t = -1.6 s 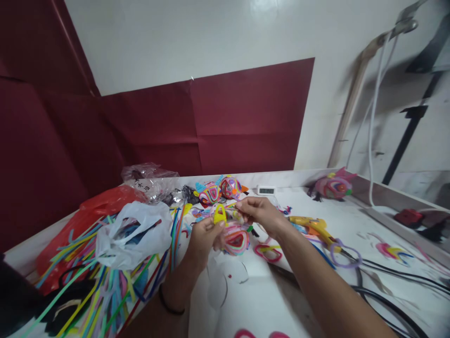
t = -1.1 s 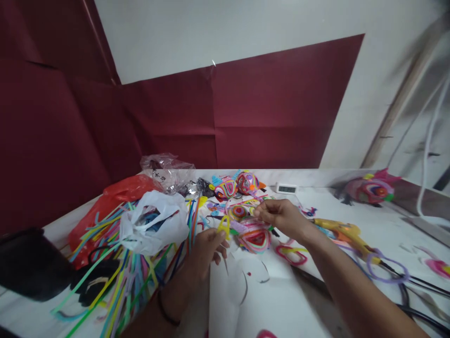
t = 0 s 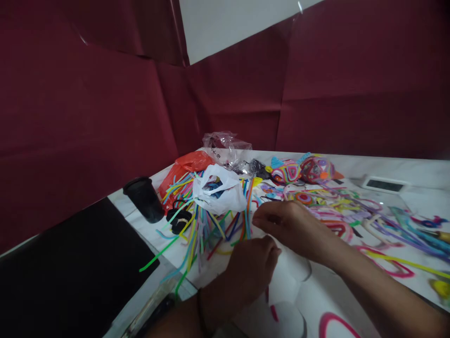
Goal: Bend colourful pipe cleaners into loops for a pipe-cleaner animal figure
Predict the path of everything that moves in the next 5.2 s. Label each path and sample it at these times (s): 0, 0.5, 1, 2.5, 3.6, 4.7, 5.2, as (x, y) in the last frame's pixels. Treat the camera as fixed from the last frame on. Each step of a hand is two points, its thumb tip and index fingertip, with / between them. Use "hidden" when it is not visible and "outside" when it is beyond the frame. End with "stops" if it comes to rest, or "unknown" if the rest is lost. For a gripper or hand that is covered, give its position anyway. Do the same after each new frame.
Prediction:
long yellow pipe cleaner: hidden hidden hidden (348, 233) (325, 151) (323, 150) (445, 128)
right hand: (256, 221)/(256, 229) (282, 235)/(279, 244) unknown

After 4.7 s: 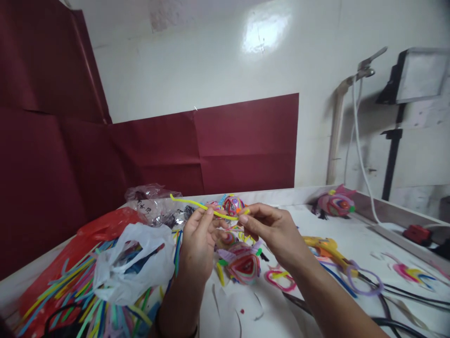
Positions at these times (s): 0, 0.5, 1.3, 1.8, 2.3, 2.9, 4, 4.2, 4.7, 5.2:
small yellow triangular pipe-cleaner piece: (221, 274) (221, 274) (221, 274) (219, 272) (215, 269) (239, 304) (218, 303) stops
long yellow pipe cleaner: (210, 210) (250, 194) (257, 201) (259, 205) (265, 205) (289, 203) (222, 243) (229, 257) (230, 258) (219, 252)
left hand: (217, 208)/(215, 209) (221, 243)/(226, 241) (220, 280)/(221, 274) (211, 275)/(220, 273) (211, 262)/(212, 258) (229, 283)/(237, 280) (208, 274)/(217, 272) (216, 287)/(222, 302) (218, 267)/(222, 274) (206, 255)/(210, 252)
right hand: (239, 218)/(241, 220) (278, 195)/(281, 198) (284, 198)/(288, 200) (286, 201)/(290, 203) (293, 199)/(298, 201) (318, 193)/(325, 198) (248, 218)/(251, 223) (240, 221)/(244, 226) (249, 237)/(252, 239) (253, 252)/(248, 254)

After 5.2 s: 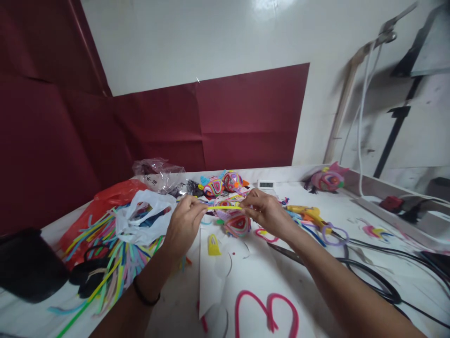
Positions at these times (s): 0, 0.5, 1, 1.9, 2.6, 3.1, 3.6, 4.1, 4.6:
long yellow pipe cleaner: (216, 208) (214, 205) (204, 244) (212, 256) (215, 263) (217, 259) (214, 259) (213, 261) (216, 257)
left hand: (205, 209)/(208, 209) (210, 210)/(216, 208) (212, 213)/(214, 219) (212, 217)/(215, 219) (213, 220)/(217, 222) (212, 217)/(213, 218) (209, 212)/(211, 217) (207, 213)/(209, 222) (215, 220)/(214, 220)
right hand: (244, 209)/(240, 211) (239, 204)/(235, 207) (227, 208)/(228, 214) (227, 211)/(226, 217) (226, 215)/(225, 221) (227, 216)/(224, 217) (222, 215)/(222, 219) (219, 219)/(221, 227) (230, 211)/(225, 212)

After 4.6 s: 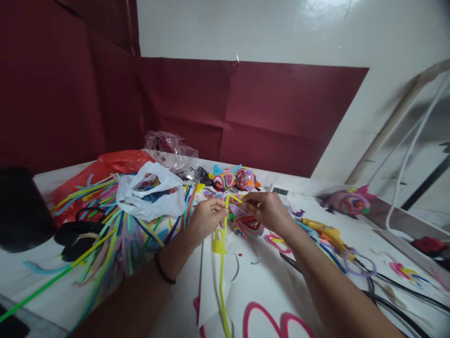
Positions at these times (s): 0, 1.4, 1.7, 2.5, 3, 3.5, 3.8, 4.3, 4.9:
long yellow pipe cleaner: (223, 252) (232, 252) (233, 253) (234, 251) (234, 249) (235, 248) (235, 249) (235, 249) (253, 216)
left hand: (230, 211)/(227, 210) (233, 218)/(231, 216) (235, 219)/(232, 217) (234, 223)/(232, 216) (234, 220)/(232, 214) (235, 222)/(231, 213) (235, 222)/(231, 213) (234, 222)/(229, 212) (243, 192)/(231, 181)
right hand: (247, 205)/(240, 205) (249, 211)/(244, 211) (250, 211)/(245, 210) (249, 211)/(246, 209) (249, 209)/(248, 206) (247, 209)/(248, 205) (247, 209)/(248, 205) (248, 209)/(249, 205) (257, 184)/(260, 176)

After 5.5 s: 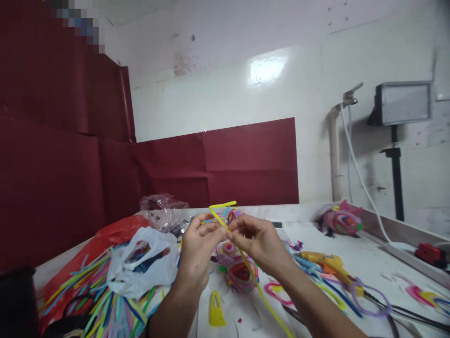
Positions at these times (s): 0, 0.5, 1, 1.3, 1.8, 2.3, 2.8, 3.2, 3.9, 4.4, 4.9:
long yellow pipe cleaner: (243, 253) (245, 253) (227, 238) (226, 236) (229, 234) (232, 236) (231, 236) (229, 235) (227, 231) stops
left hand: (227, 227)/(214, 216) (223, 222)/(216, 221) (230, 234)/(220, 229) (228, 235)/(221, 231) (229, 235)/(224, 229) (230, 233)/(226, 224) (232, 231)/(235, 229) (230, 231)/(233, 229) (234, 236)/(234, 229) (237, 233)/(237, 232) (236, 232)/(233, 236)
right hand: (228, 234)/(228, 232) (230, 233)/(226, 232) (234, 242)/(231, 251) (236, 241)/(229, 247) (243, 223)/(242, 223) (239, 229)/(244, 238) (236, 231)/(241, 237) (234, 231)/(238, 236) (231, 231)/(237, 237) (232, 238)/(239, 237) (229, 242)/(235, 240)

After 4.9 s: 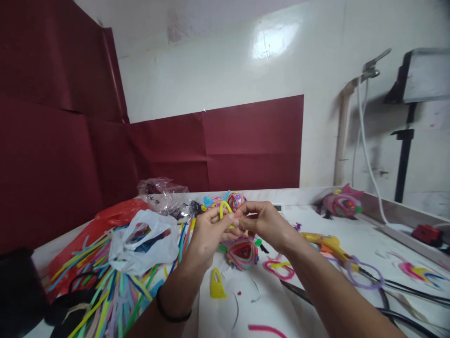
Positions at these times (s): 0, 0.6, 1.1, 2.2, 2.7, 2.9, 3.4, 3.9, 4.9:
long yellow pipe cleaner: (226, 214) (226, 215) (227, 215) (229, 211) (229, 210) (231, 212) (238, 223) (242, 234) (249, 240)
left hand: (238, 214)/(234, 218) (237, 213)/(234, 217) (238, 216)/(234, 220) (241, 221)/(232, 214) (242, 218)/(232, 215) (244, 223)/(234, 218) (251, 235)/(239, 227) (254, 250)/(240, 229) (260, 260)/(248, 233)
right hand: (231, 223)/(237, 221) (239, 226)/(235, 219) (240, 224)/(237, 220) (240, 218)/(239, 211) (238, 221)/(243, 210) (240, 224)/(244, 211) (243, 236)/(247, 229) (242, 248)/(251, 241) (246, 256)/(255, 236)

